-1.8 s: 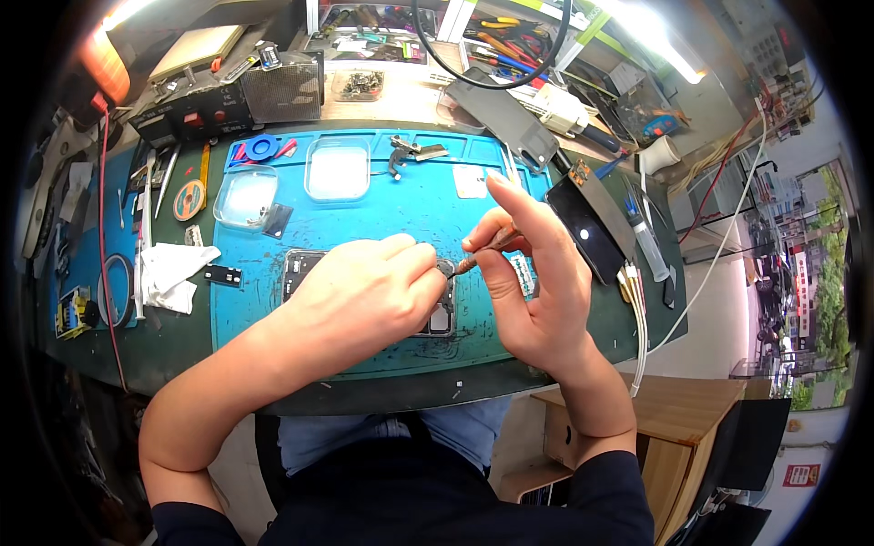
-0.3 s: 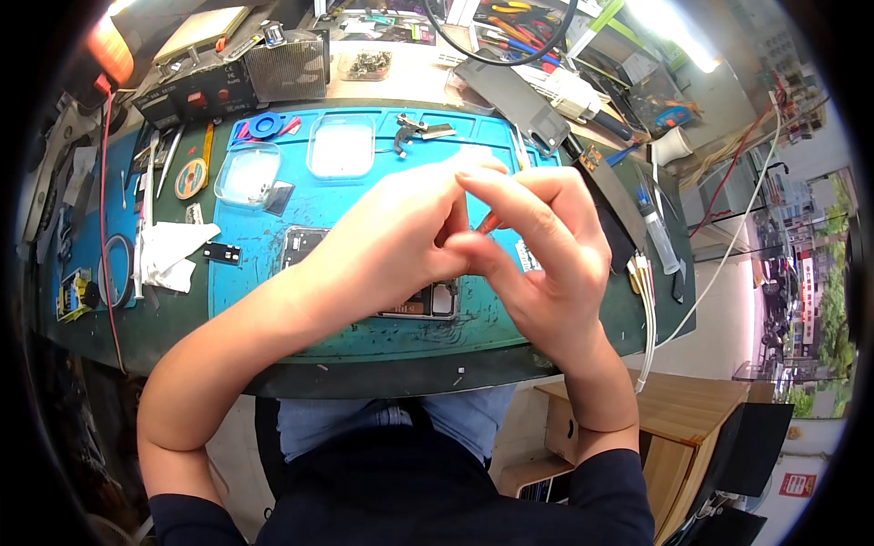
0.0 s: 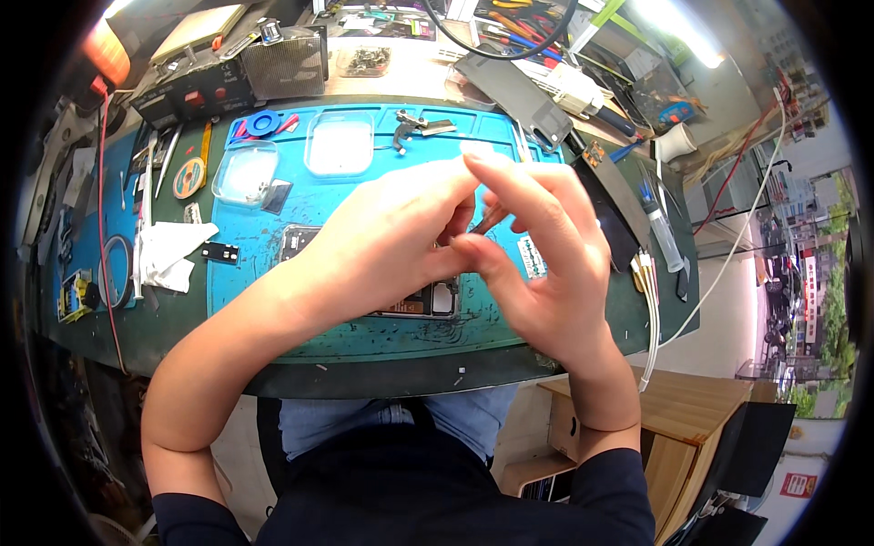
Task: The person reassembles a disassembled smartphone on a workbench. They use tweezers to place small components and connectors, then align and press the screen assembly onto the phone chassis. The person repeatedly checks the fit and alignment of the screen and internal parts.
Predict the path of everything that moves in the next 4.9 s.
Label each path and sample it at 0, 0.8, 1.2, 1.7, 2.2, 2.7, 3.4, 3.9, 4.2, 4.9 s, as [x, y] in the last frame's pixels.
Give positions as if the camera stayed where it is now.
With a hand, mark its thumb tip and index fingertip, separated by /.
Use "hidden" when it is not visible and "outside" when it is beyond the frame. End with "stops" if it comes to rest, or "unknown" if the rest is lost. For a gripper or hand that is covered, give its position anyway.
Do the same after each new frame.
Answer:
copper precision screwdriver: [489, 222] [496, 219] [532, 204] [523, 225] [510, 225] [477, 242] [497, 234] [493, 235] [499, 232] [508, 232]
left hand: [470, 252]/[473, 209] [457, 269]/[452, 228] [446, 261]/[442, 250] [431, 260]/[428, 252] [439, 257]/[436, 244] [436, 255]/[433, 238] [333, 142]/[350, 128] [463, 267]/[510, 163] [468, 266]/[491, 206] [461, 280]/[448, 243]
right hand: [491, 228]/[473, 152] [492, 222]/[497, 138] [536, 195]/[565, 119] [525, 216]/[538, 135] [508, 222]/[515, 145] [480, 250]/[475, 192] [489, 244]/[485, 174] [497, 247]/[478, 174] [495, 243]/[481, 161] [490, 240]/[495, 156]

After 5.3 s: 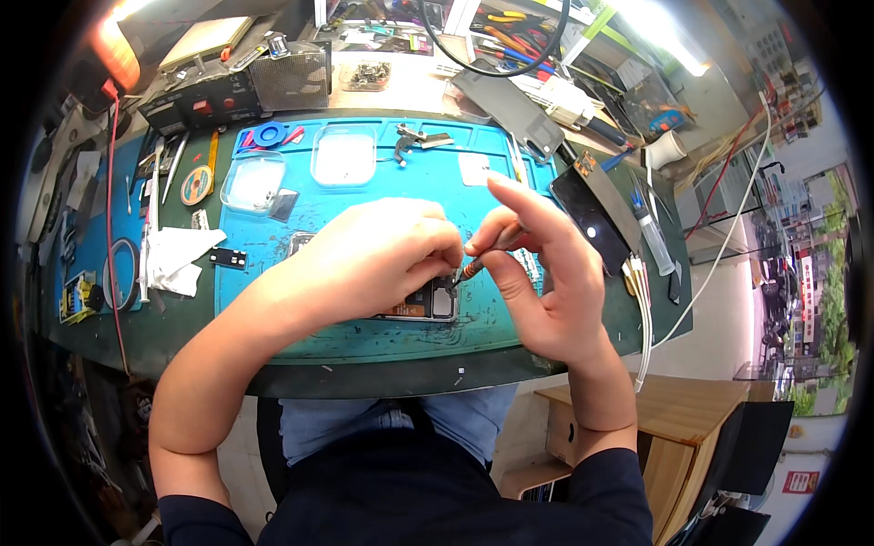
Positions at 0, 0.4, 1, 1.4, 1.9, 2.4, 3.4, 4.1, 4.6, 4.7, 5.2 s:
copper precision screwdriver: [494, 254] [482, 257] hidden hidden hidden [473, 260] hidden [474, 285] [470, 286] [466, 289] [478, 290]
left hand: [442, 272]/[441, 261] [443, 275]/[455, 255] [452, 284]/[490, 235] [457, 292]/[488, 206] [451, 297]/[491, 197] [460, 286]/[483, 233] [427, 312]/[424, 297] [412, 322]/[419, 314] [326, 373]/[347, 362] [275, 398]/[289, 396] [114, 404]/[112, 404]
right hand: [486, 254]/[483, 178] [478, 266]/[467, 217] [464, 283]/[465, 225] [468, 275]/[463, 210] [467, 272]/[457, 197] [475, 268]/[465, 190] [448, 307]/[436, 270] [471, 282]/[448, 244] [469, 280]/[456, 233] [460, 287]/[452, 237] [462, 293]/[449, 254]

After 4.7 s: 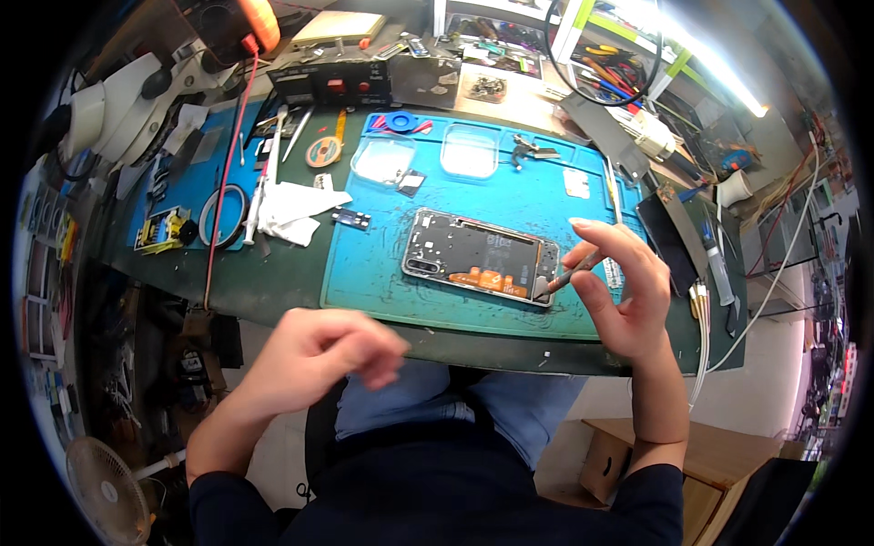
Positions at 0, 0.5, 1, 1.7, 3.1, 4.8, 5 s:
copper precision screwdriver: [572, 272] [581, 275] [577, 269] [566, 279] [576, 278] [592, 281] [589, 286]
left hand: [371, 350]/[383, 353] [177, 335]/[174, 335] [483, 257]/[507, 184] [550, 310]/[578, 248] [551, 306]/[576, 223] [516, 299]/[519, 293] [519, 298]/[521, 290]
right hand: [565, 272]/[569, 225] [564, 279]/[566, 237] [561, 284]/[566, 225] [565, 285]/[557, 229] [561, 293]/[568, 230] [586, 283]/[598, 230] [578, 294]/[587, 247]

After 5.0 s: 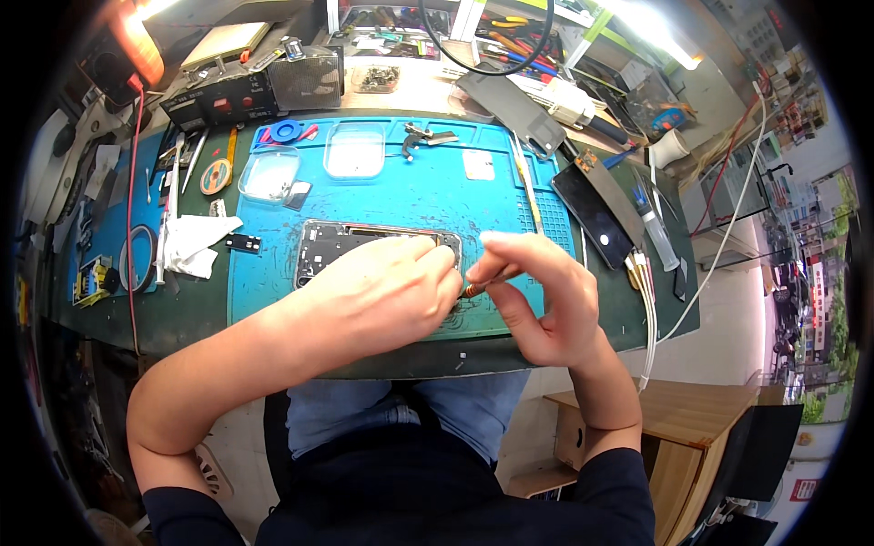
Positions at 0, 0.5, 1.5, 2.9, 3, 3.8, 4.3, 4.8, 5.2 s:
copper precision screwdriver: [489, 280] [468, 296] [482, 273] [465, 287] [456, 287] [422, 282] [436, 284] [460, 275] [482, 266]
phone back cover: [512, 112] [512, 112] [512, 112] [537, 108] [524, 112] [518, 117] [499, 89] [482, 112] [482, 112]
left hand: [422, 299]/[423, 291] [369, 163]/[371, 153] [465, 304]/[493, 238] [461, 312]/[476, 292] [462, 312]/[474, 294] [450, 311]/[467, 291] [457, 311]/[468, 292] [479, 301]/[469, 274] [474, 300]/[487, 194]
right hand: [483, 287]/[475, 238] [474, 309]/[456, 283] [513, 239]/[516, 164] [569, 127]/[554, 118] [564, 123]/[550, 116] [554, 108]/[543, 100] [520, 130]/[518, 112] [468, 275]/[465, 216] [479, 268]/[454, 212]

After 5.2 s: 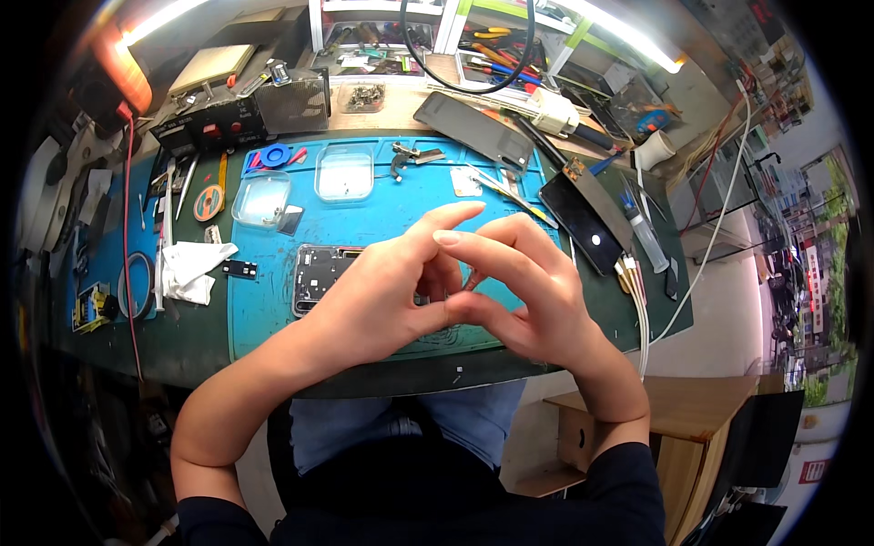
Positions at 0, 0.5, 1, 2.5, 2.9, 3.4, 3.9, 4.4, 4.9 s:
copper precision screwdriver: [471, 284] [463, 295] [500, 259] [447, 230] [461, 215] [479, 209] stops
left hand: [466, 316]/[473, 211] [461, 319]/[475, 222] [436, 321]/[436, 309] [335, 178]/[345, 160] [450, 252]/[466, 188] [472, 247]/[466, 202] [480, 249]/[466, 213] [472, 250]/[463, 215] [448, 254]/[439, 235]
right hand: [468, 287]/[441, 236] [464, 305]/[438, 244] [498, 258]/[497, 189] [450, 228]/[420, 180] [461, 222]/[438, 163] [472, 216]/[460, 150] [469, 216]/[459, 153] [472, 218]/[460, 148] [477, 215]/[473, 144]

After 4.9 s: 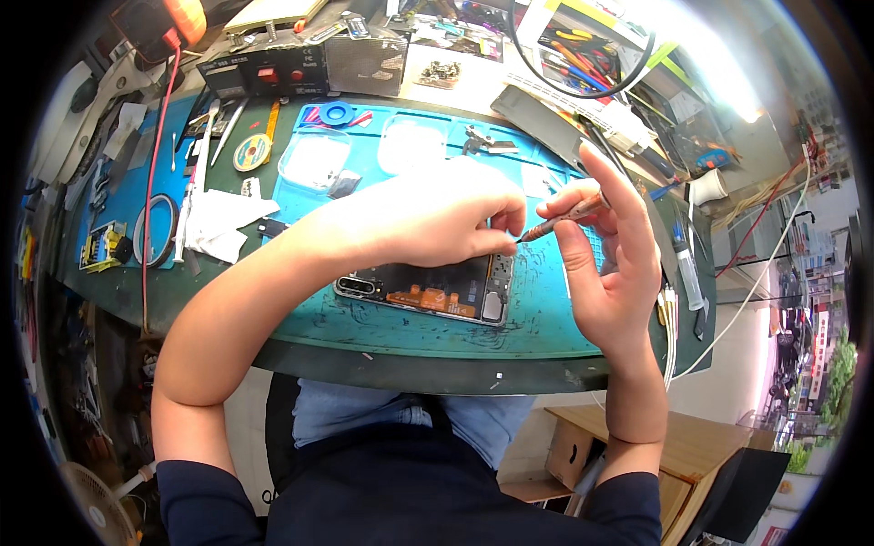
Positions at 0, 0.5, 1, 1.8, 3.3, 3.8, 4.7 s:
copper precision screwdriver: [563, 217] [580, 229] [565, 257] [558, 236] [535, 240] [540, 239] [550, 232]
left hand: [514, 255]/[506, 232] [490, 258]/[490, 247] [494, 249]/[498, 236] [421, 158]/[435, 143] [509, 269]/[519, 227] [516, 276]/[554, 193] [483, 252]/[487, 238]
right hand: [558, 223]/[575, 151] [577, 229]/[593, 154] [564, 252]/[580, 175] [553, 244]/[569, 169] [534, 246]/[539, 175] [537, 247]/[537, 176] [546, 233]/[567, 157]

